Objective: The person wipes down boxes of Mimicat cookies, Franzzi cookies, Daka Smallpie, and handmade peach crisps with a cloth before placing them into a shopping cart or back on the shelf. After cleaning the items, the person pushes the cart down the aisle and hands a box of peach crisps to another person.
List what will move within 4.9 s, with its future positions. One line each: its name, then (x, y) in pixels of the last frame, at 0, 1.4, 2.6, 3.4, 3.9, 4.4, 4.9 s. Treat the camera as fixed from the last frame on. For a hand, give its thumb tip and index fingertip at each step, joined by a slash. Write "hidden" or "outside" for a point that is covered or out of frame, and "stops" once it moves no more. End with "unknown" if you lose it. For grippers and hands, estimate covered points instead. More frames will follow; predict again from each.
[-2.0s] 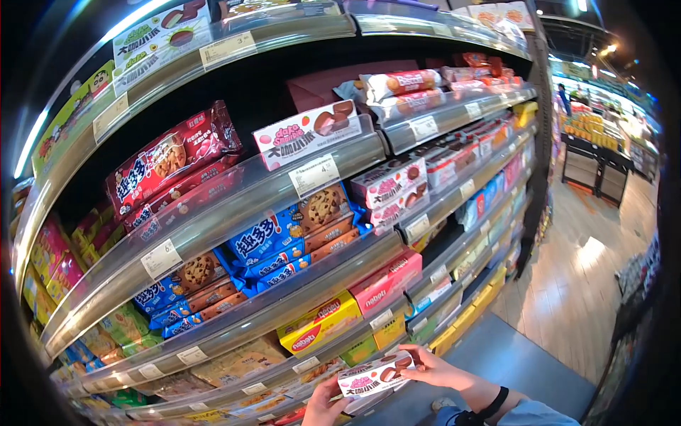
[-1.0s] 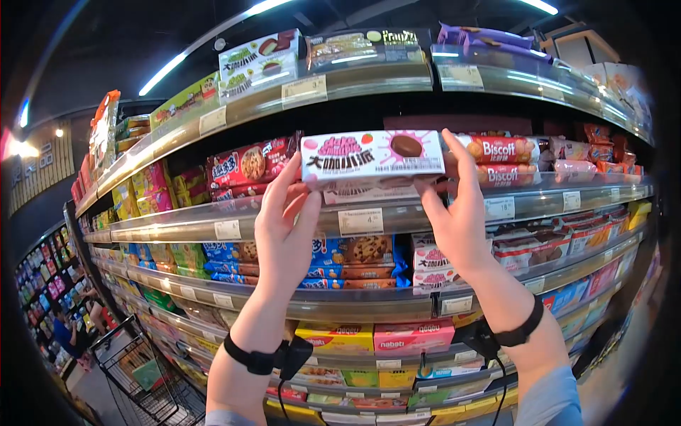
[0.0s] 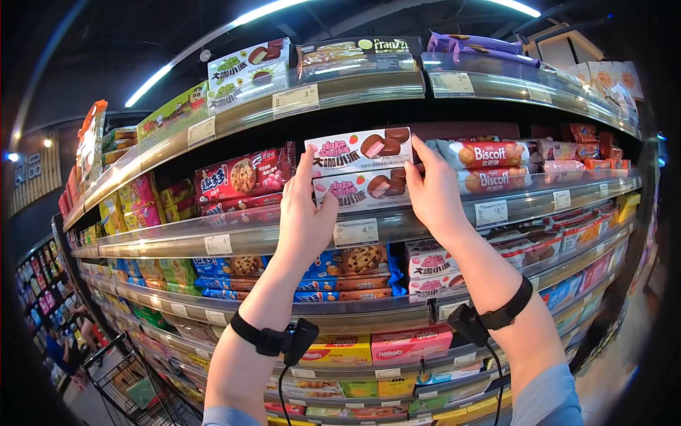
white cloth: hidden hidden outside outside outside (147, 413) (139, 393)
left hand: (324, 193)/(310, 148) (337, 200)/(319, 152) outside unknown
right hand: (410, 165)/(413, 141) (413, 175)/(417, 146) outside outside outside/(158, 425) (151, 410)/(149, 406) (143, 391)/(140, 387)

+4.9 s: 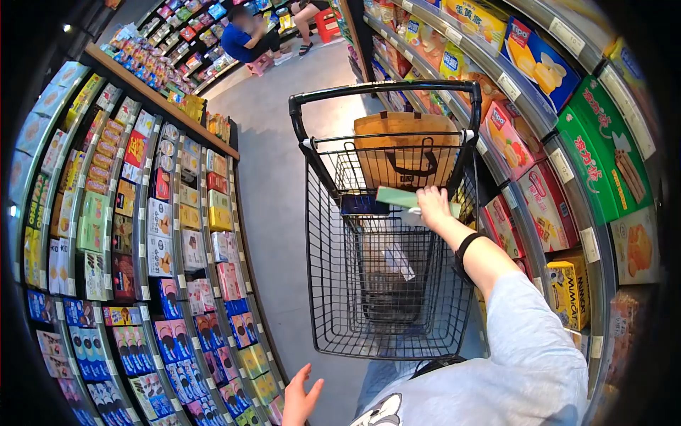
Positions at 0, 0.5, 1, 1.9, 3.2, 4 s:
white cloth: (415, 212) (388, 389) outside outside outside outside
green and red wafer box: (410, 200) (338, 353) (387, 377) (369, 411) outside outside
left hand: (321, 382)/(308, 366) (341, 382)/(329, 355) (351, 406)/(343, 388) (302, 420)/(321, 401) outside outside
right hand: (423, 206)/(422, 194) (400, 368)/(381, 345) (376, 423)/(378, 418) outside outside outside

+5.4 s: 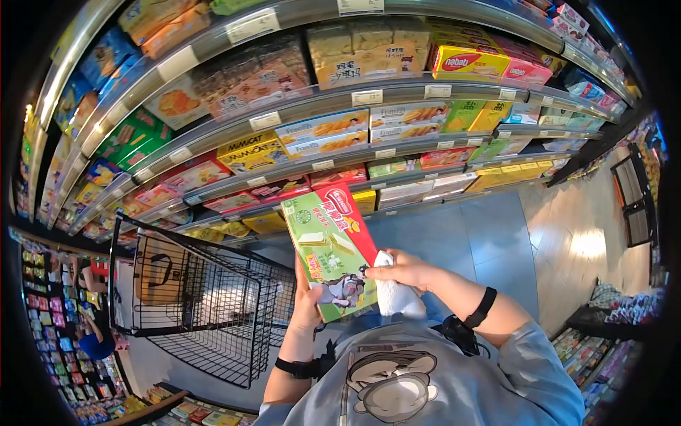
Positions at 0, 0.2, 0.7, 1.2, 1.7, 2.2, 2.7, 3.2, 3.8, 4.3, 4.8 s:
white cloth: (397, 293) (416, 257) (455, 181) (441, 191) (428, 184) (426, 175) (423, 174) (424, 176) (428, 188) (428, 216) (392, 259)
green and red wafer box: (332, 251) (358, 236) (383, 210) (394, 207) (400, 172) (398, 169) (397, 168) (398, 166) stops
black wire shopping cart: (202, 298) (202, 298) (202, 298) (202, 298) (202, 298) (202, 298) (202, 298) (202, 298) (202, 298) (202, 298) (214, 308)
left hand: (316, 289)/(309, 252) (333, 252)/(291, 225) (356, 206)/(347, 211) (373, 207)/(359, 203) (374, 182)/(360, 169) (375, 174)/(368, 162) (375, 175)/(368, 162) (378, 176)/(366, 162) (376, 195)/(364, 180) (285, 295)/(278, 289) (259, 317)/(251, 323)
right hand: (369, 271)/(370, 262) (397, 247)/(394, 223) (432, 174)/(424, 156) (424, 186)/(424, 181) (420, 167)/(423, 160) (421, 160)/(420, 160) (420, 158)/(418, 158) (420, 160)/(419, 160) (422, 173)/(424, 171) (413, 209)/(419, 205) (383, 253)/(386, 247)

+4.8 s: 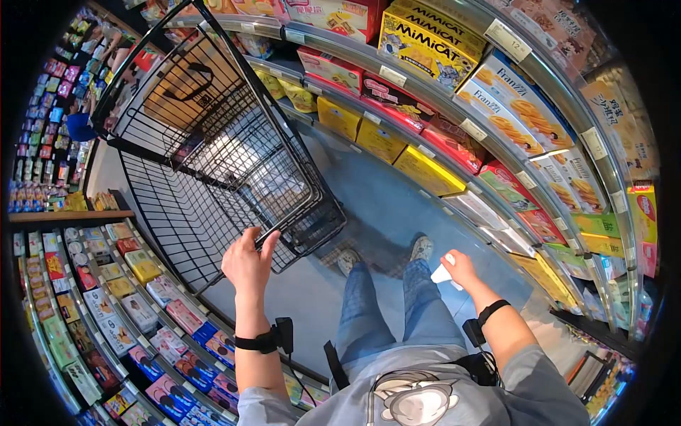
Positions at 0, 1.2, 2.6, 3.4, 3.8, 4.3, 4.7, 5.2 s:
white cloth: (444, 273) (499, 319) (505, 351) (489, 351) (482, 350) (474, 347) (489, 329) (507, 282)
black wire shopping cart: (218, 165) (277, 220) (327, 281) (290, 269) (266, 281) (263, 296) (273, 319) (283, 340)
left hand: (276, 234)/(256, 232) (377, 353)/(356, 363) (448, 394)/(430, 403) (382, 415)/(359, 414) outside outside outside (469, 339)/(465, 333)
right hand: (442, 259)/(447, 256) (499, 313)/(501, 308) (504, 353)/(506, 348) (489, 350)/(489, 344) (481, 349)/(483, 344) (474, 347)/(474, 342) (489, 329)/(489, 323) (506, 271)/(505, 264)

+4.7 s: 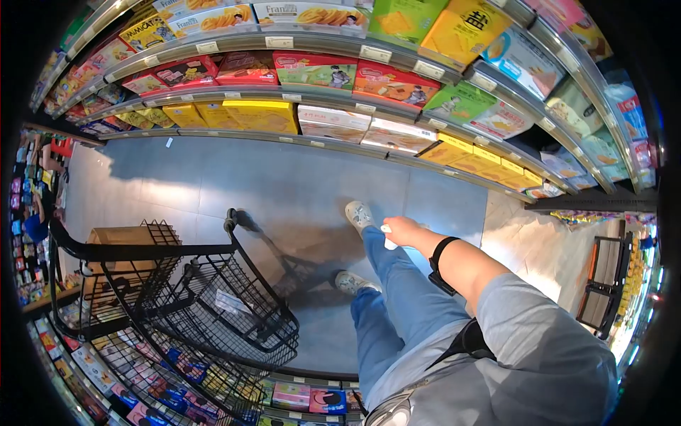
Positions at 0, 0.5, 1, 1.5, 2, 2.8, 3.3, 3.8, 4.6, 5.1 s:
white cloth: (388, 236) (386, 171) (378, 152) (370, 141) (365, 151) (367, 162) (366, 170) (358, 196) (347, 190) (342, 191)
black wire shopping cart: (176, 309) (205, 338) stops
white and orange peach crisp box: (333, 124) (333, 124) (333, 124) (335, 123) (331, 138) (326, 174) (321, 210) (300, 237) (287, 226) (288, 229)
left hand: outside/(209, 424) (299, 245)/(292, 239) (309, 149)/(298, 144) (309, 114)/(294, 107) (301, 120)/(292, 123) (293, 192)/(289, 192) (302, 240)/(304, 240) (291, 263)/(293, 263) (278, 234)/(272, 239) (282, 234)/(274, 240)
right hand: (386, 236)/(385, 229) (376, 158)/(373, 152) (373, 136)/(377, 126) (366, 125)/(373, 122) (366, 132)/(365, 136) (352, 143)/(358, 149) (335, 171)/(340, 171) (334, 187)/(338, 190) (338, 181)/(340, 168) (325, 188)/(329, 176)

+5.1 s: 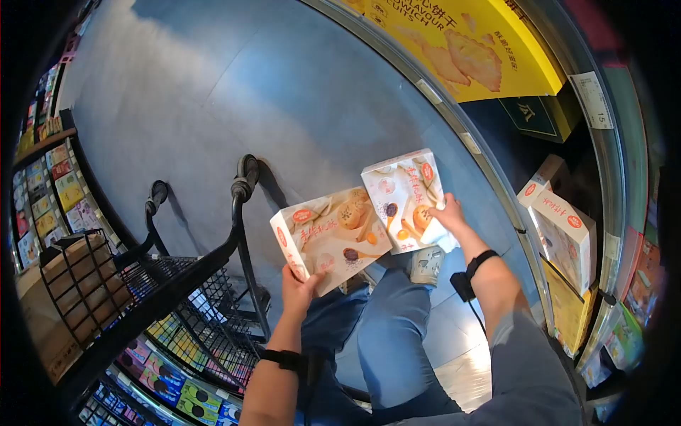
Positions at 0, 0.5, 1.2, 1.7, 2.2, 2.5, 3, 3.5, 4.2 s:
white cloth: (447, 241) (416, 276) (549, 252) (551, 217) (548, 219) (509, 322) outside outside outside
white and orange peach crisp box: (332, 240) (336, 249) (363, 309) (381, 295) (384, 306) (391, 326) (389, 416) outside outside
white and orange peach crisp box: (408, 200) (398, 221) (537, 169) (532, 142) (524, 152) (544, 167) stops
left hand: (320, 272)/(300, 260) (327, 285)/(305, 270) (353, 352)/(329, 337) (373, 342)/(351, 328) (379, 352)/(353, 336) (367, 377)/(347, 357) outside/(323, 407) outside outside
right hand: (429, 214)/(444, 195) (407, 246)/(432, 228) (544, 220)/(570, 183) (549, 183)/(567, 146) (545, 181)/(559, 140) (501, 291)/(508, 257) outside/(468, 393) outside outside

